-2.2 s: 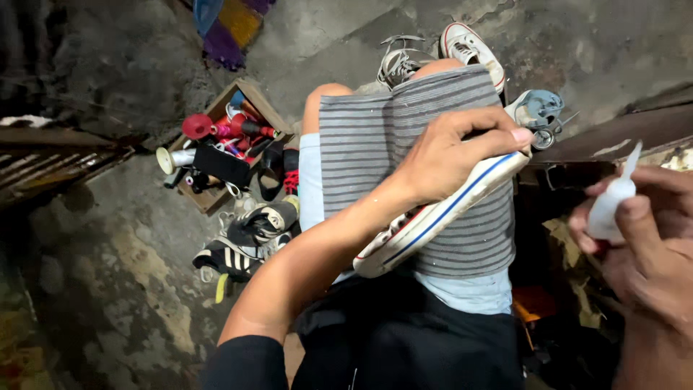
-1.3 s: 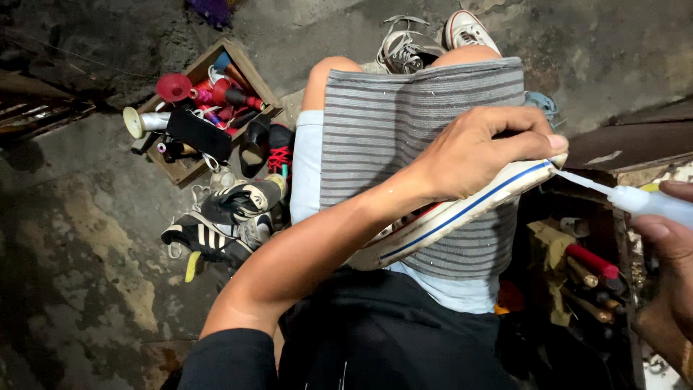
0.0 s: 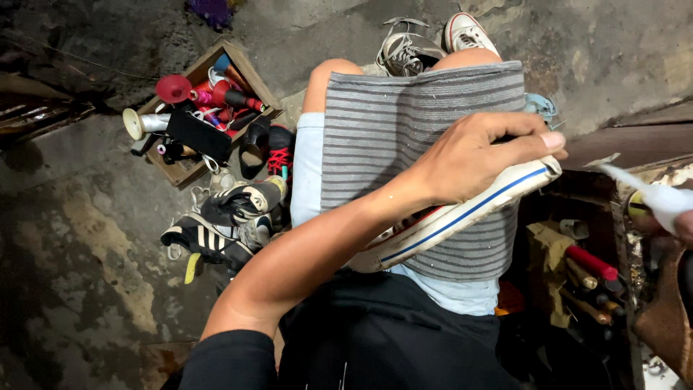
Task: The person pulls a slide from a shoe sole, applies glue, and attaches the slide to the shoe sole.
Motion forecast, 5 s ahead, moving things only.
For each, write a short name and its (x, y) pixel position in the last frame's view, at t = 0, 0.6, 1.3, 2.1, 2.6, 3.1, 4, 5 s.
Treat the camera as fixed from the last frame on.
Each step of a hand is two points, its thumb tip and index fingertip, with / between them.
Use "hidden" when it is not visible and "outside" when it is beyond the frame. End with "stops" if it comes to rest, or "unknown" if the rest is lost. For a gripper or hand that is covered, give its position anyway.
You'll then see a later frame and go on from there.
white sneaker with red and blue stripes: (463, 213) (464, 217) (461, 215) (463, 216) (467, 220) (462, 224) (499, 197) (472, 245)
small white glue bottle: hidden (614, 160) (607, 182) (619, 183) (614, 178) (605, 187) (579, 224) (605, 194)
left hand: (561, 139)/(556, 165) (545, 140)/(547, 132) (544, 136)/(547, 129) (544, 139)/(546, 133) (547, 141)/(546, 137) (549, 141)/(549, 139) (542, 199)/(573, 155) (509, 178)/(514, 145)

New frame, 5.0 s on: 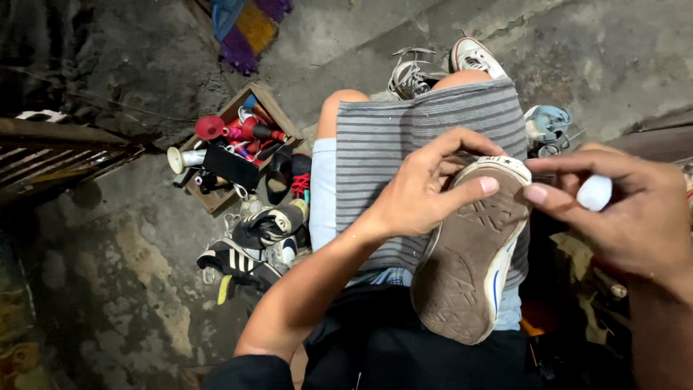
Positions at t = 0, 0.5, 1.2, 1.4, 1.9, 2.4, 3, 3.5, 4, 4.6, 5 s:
small white glue bottle: (594, 193) (598, 167) (602, 223) (594, 232) (581, 225) (586, 238) (587, 237) (614, 195) (578, 152) (579, 148) (573, 148)
left hand: (495, 183)/(498, 153) (497, 178)/(501, 152) (498, 164)/(487, 156) (509, 156)/(489, 164) (508, 151)/(486, 166) (496, 188)/(505, 155) (497, 184)/(506, 152) (501, 183)/(510, 149) (504, 180)/(505, 146) (508, 180)/(511, 148) (507, 180)/(508, 151)
right hand: (531, 192)/(533, 163) (535, 167)/(539, 162) (586, 233)/(588, 198) (578, 237)/(583, 200) (558, 230)/(574, 197) (551, 234)/(593, 208) (556, 232)/(595, 208) (604, 198)/(594, 170) (522, 149)/(534, 156) (522, 152)/(537, 155) (513, 156)/(523, 158)

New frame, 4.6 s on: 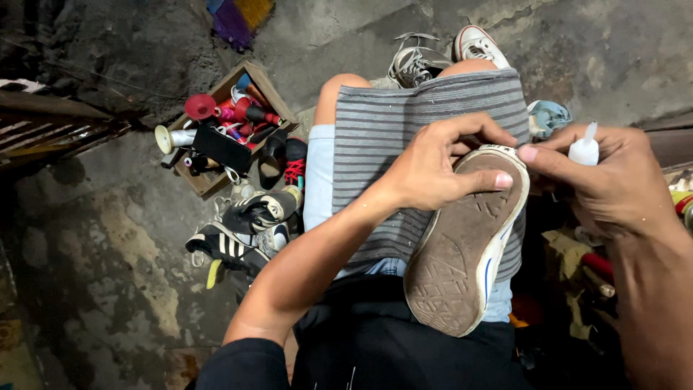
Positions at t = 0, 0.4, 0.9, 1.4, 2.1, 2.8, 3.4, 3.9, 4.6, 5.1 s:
white sneaker with red and blue stripes: (466, 241) (466, 243) (464, 246) (464, 245) (464, 247) (477, 250) (478, 253) (495, 210) (497, 182) (495, 193)
small white glue bottle: (584, 151) (628, 152) (673, 164) hidden hidden outside outside outside hidden hidden
left hand: (510, 181)/(515, 148) (509, 181)/(512, 151) (506, 181)/(505, 156) (508, 179)/(505, 150) (508, 180)/(502, 154) (529, 182)/(539, 160) (533, 183)/(547, 164) (495, 173)/(506, 135) (480, 202)/(494, 89) (459, 194)/(493, 83)
right hand: (525, 152)/(539, 155) (515, 155)/(526, 158) (518, 159)/(526, 162) (520, 164)/(526, 163) (520, 164)/(523, 161) (556, 192)/(576, 218) (518, 230)/(562, 245) (503, 282)/(562, 288) (504, 223)/(553, 256) (551, 254)/(601, 280)

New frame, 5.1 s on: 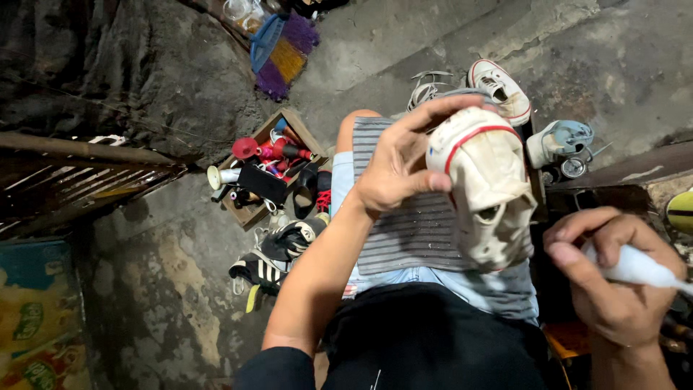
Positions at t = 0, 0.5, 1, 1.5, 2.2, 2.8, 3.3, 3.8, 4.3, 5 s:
white sneaker with red and blue stripes: (483, 186) (456, 212) (441, 209) (485, 211) (471, 183) (496, 175) (510, 146) (566, 107) (585, 101) (498, 179)
small white glue bottle: (635, 266) (618, 231) (595, 222) (610, 219) (597, 205) (599, 239) hidden hidden hidden hidden
grey striped cloth: (420, 214) (420, 214) (420, 214) (420, 214) (420, 214) (420, 214) (420, 214) (420, 214) (421, 200) (413, 265)
left hand: (449, 186)/(474, 101) (486, 155)/(485, 139) (538, 207)/(501, 206) (517, 231)/(506, 204) (506, 227)/(497, 196) (530, 235)/(531, 199) (457, 242)/(420, 187) (371, 191)/(356, 181) (332, 199)/(322, 206) (399, 193)/(333, 62)
right hand: (555, 247)/(604, 267) (536, 213)/(568, 229) (563, 225)/(566, 222) (563, 215)/(577, 206) (583, 207)/(598, 195) (562, 206)/(537, 223) (556, 242)/(518, 176) (562, 238)/(571, 165) (585, 259)/(603, 154) (572, 295)/(630, 167)

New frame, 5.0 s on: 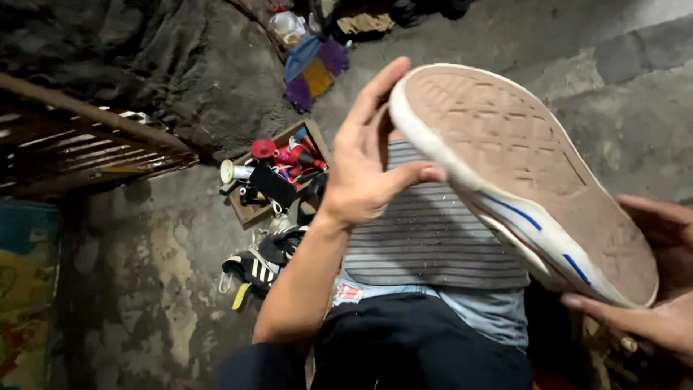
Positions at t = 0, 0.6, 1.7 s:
white sneaker with red and blue stripes: (520, 184) (503, 166) (493, 188)
left hand: (442, 174)/(402, 63) (401, 182)/(355, 82) (435, 220)/(415, 110)
right hand: (568, 304)/(628, 196) (562, 261)/(642, 171) (537, 273)/(583, 185)

